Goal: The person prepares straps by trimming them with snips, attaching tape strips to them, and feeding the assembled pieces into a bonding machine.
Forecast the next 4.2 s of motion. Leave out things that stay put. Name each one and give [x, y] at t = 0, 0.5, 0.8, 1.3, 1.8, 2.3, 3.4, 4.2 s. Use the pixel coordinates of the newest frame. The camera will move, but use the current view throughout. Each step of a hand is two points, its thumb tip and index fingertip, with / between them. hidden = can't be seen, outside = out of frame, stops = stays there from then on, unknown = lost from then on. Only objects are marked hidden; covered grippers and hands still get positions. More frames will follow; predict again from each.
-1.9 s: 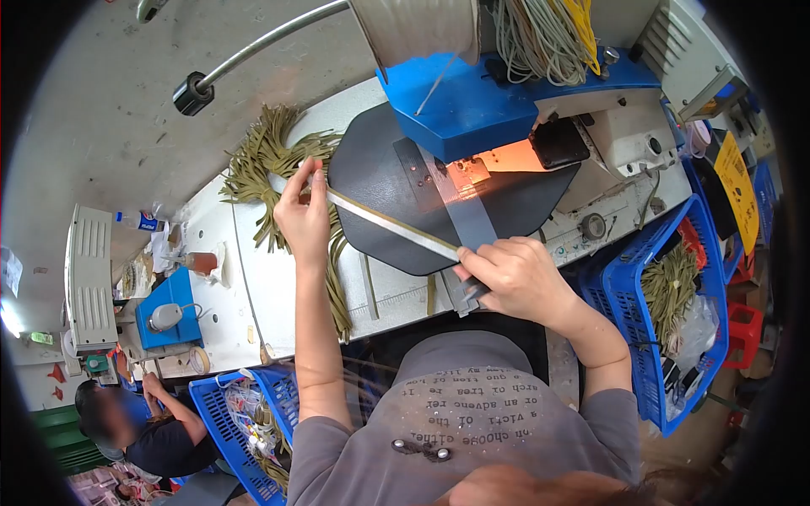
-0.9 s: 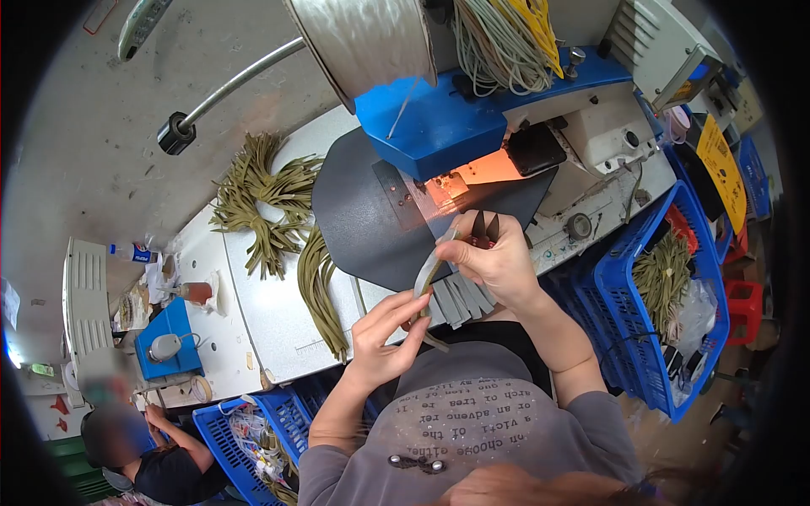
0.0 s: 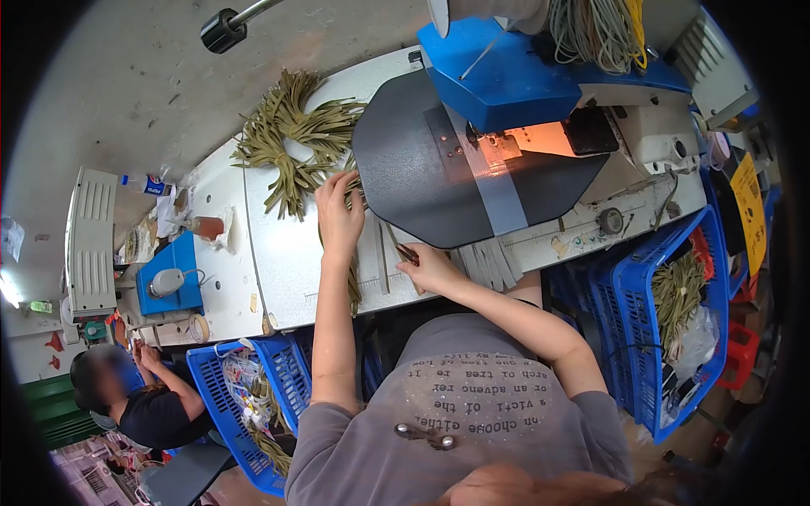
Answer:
olive strap with white tape backing: [387, 230] [364, 226] [349, 230] [373, 237] [379, 241] [398, 241] stops
dark thread snips: [409, 254] [387, 256] [393, 266] [396, 273] hidden hidden [550, 195] [516, 174]
curved bunch of olive straps: [353, 259] [323, 217] [295, 224] stops
olive strap: [444, 264] [444, 264] [444, 264] [444, 264] [444, 264] [423, 254] [536, 257] [535, 250]
white-grey tape strip: hidden hidden hidden hidden hidden [511, 267] [511, 188] [502, 154]
left hand: [352, 192]/[351, 174] [327, 227]/[316, 211] [298, 229]/[286, 218] [371, 212]/[367, 205] [370, 215]/[370, 207] [401, 224]/[395, 209] [518, 306]/[540, 272] [500, 204]/[495, 168]
right hand: [397, 265]/[400, 261] [381, 264]/[396, 250] [394, 277]/[406, 264] [387, 280]/[404, 269] [450, 247]/[457, 239] [456, 247]/[460, 237] [521, 186]/[521, 194] [519, 176]/[513, 156]

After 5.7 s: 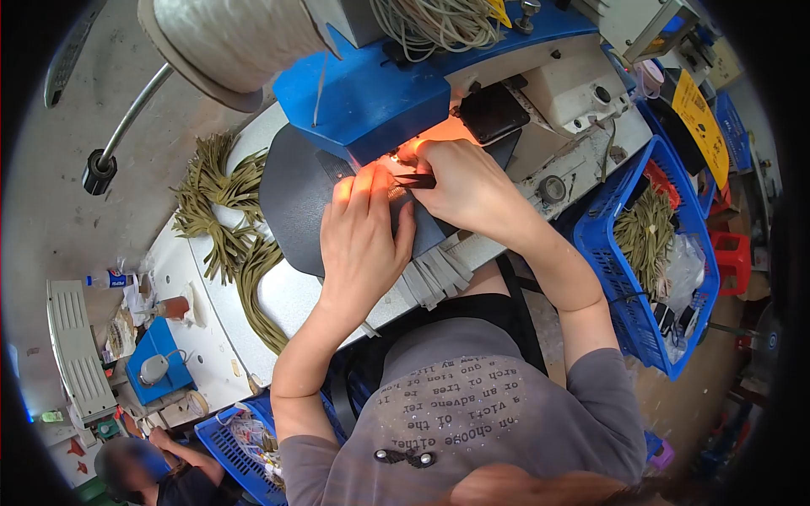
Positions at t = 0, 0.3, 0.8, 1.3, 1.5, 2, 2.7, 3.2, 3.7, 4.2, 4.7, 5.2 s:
dark thread snips: [416, 181] [433, 176] [431, 168] [418, 173] [417, 175] [419, 183] [414, 186] [407, 198] [406, 201] [391, 175] [412, 242] [427, 295]
olive strap: hidden [479, 244] [503, 234] hidden hidden hidden hidden hidden hidden [303, 166] [309, 200] [309, 265]
white-grey tape strip: [396, 167] [401, 166] [402, 162] [399, 161] [396, 163] [395, 165] [391, 166] [361, 164] [330, 163] [303, 163] [306, 202] [304, 268]
left hand: [403, 207]/[384, 175] [404, 206]/[382, 169] [403, 201]/[380, 169] [401, 201]/[381, 174] [401, 200]/[382, 173] [402, 200]/[381, 178] [402, 200]/[383, 173] [357, 181]/[352, 165] [344, 171]/[339, 154] [349, 200]/[346, 170] [371, 267]/[355, 226] [347, 311]/[352, 300]
right hand: [419, 181]/[419, 168] [432, 180]/[430, 163] [434, 169]/[426, 152] [428, 171]/[419, 158] [430, 172]/[420, 163] [431, 183]/[421, 170] [416, 190]/[403, 162] [422, 197]/[390, 168] [418, 199]/[388, 167] [423, 195]/[416, 171] [415, 213]/[407, 187] [427, 301]/[423, 291]

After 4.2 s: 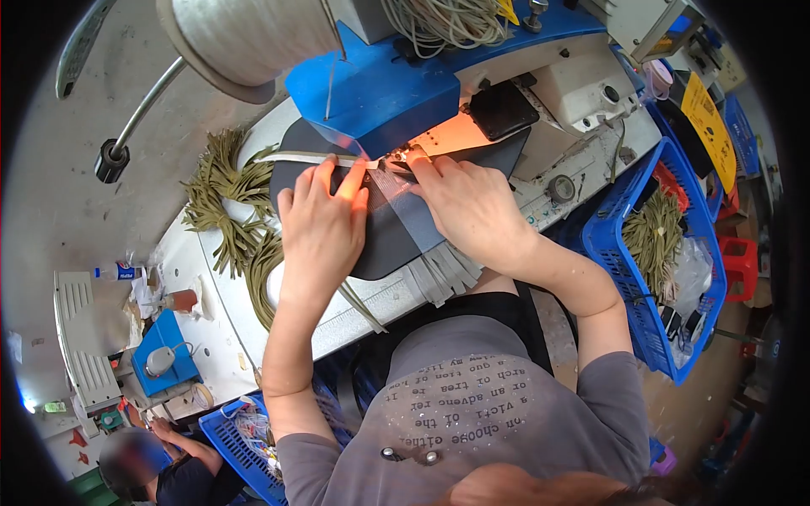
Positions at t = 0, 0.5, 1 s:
dark thread snips: [401, 171] [421, 238] [435, 291]
olive strap: [314, 161] [317, 195] [315, 262]
white-grey tape strip: [314, 157] [317, 196] [313, 263]
left hand: [359, 194]/[357, 165] [380, 261]/[365, 220] [355, 306]/[360, 295]
right hand: [433, 191]/[426, 167] [425, 208]/[417, 183] [435, 297]/[432, 287]

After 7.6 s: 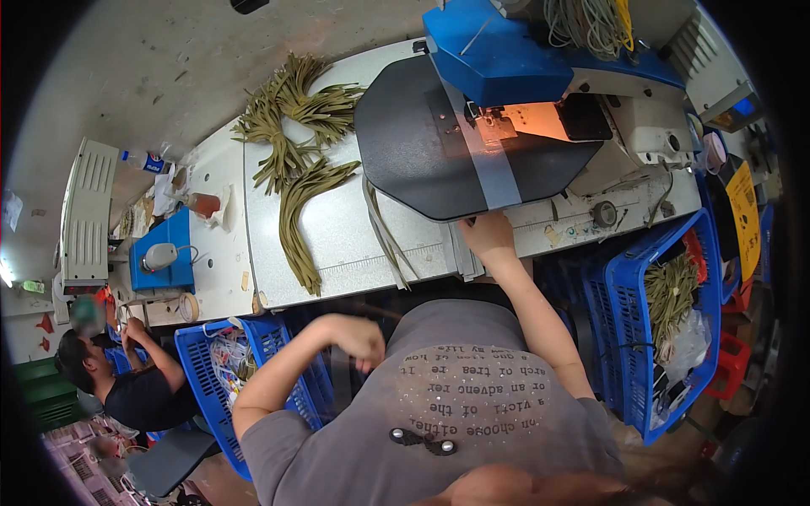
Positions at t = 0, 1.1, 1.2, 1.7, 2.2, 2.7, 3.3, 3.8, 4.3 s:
white-grey tape strip: hidden [492, 252] [477, 242] [528, 241] [493, 131] [488, 133] [494, 127] stops
left hand: [382, 365]/[376, 367] [421, 177]/[415, 168] [439, 214]/[434, 197] [505, 279]/[521, 264] [484, 193]/[489, 152] [488, 180]/[486, 141] [488, 170]/[489, 140] stops
right hand: [455, 219]/[469, 212] [489, 253]/[494, 249] [507, 257]/[514, 253] [524, 238]/[517, 236] [498, 138]/[508, 128] [508, 148]/[494, 132] [502, 148]/[497, 129] [504, 139]/[500, 125] [504, 137]/[501, 126]

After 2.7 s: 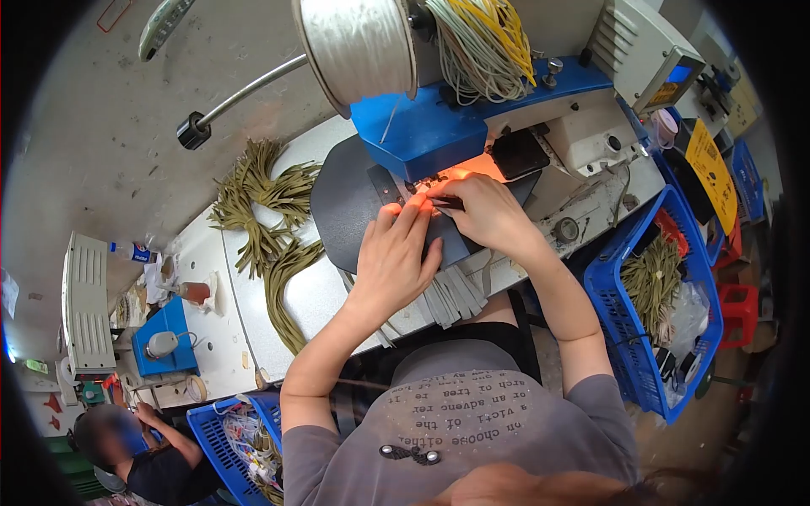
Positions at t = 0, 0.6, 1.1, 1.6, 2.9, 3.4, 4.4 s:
dark thread snips: [448, 202] [444, 203] [444, 199] [443, 195] [463, 207] [476, 200] [485, 193]
white-grey tape strip: [427, 199] [432, 191] [431, 190] [429, 187] [438, 194] [449, 191] [448, 181]
left hand: [434, 242]/[426, 207] [432, 233]/[428, 205] [432, 232]/[423, 203] [431, 227]/[424, 204] [432, 224]/[424, 191] [433, 224]/[423, 192] [422, 294]/[415, 301]
right hand: [448, 206]/[433, 194] [443, 208]/[436, 190] [443, 200]/[438, 186] [443, 197]/[439, 187] [466, 211]/[458, 198] [484, 206]/[474, 185] [474, 189]/[472, 173]

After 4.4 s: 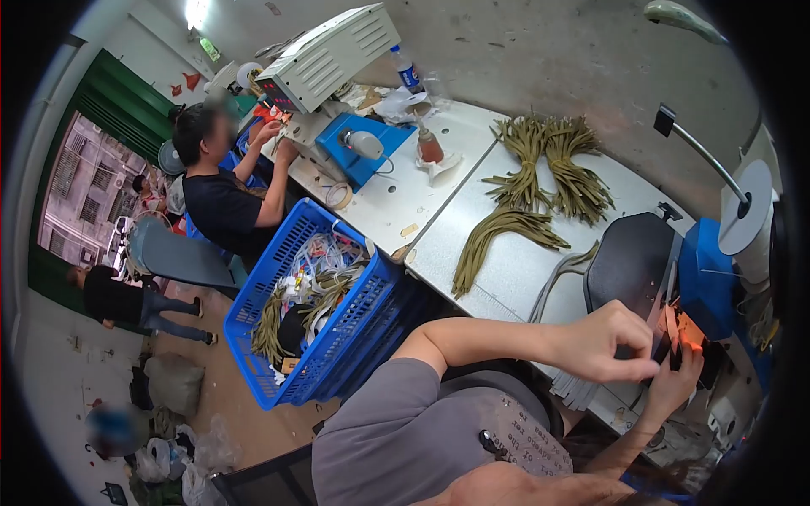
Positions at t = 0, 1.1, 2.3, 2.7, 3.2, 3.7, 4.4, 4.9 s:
left hand: [644, 378]/[626, 373] [463, 493]/[499, 436] [406, 361]/[524, 393] unknown

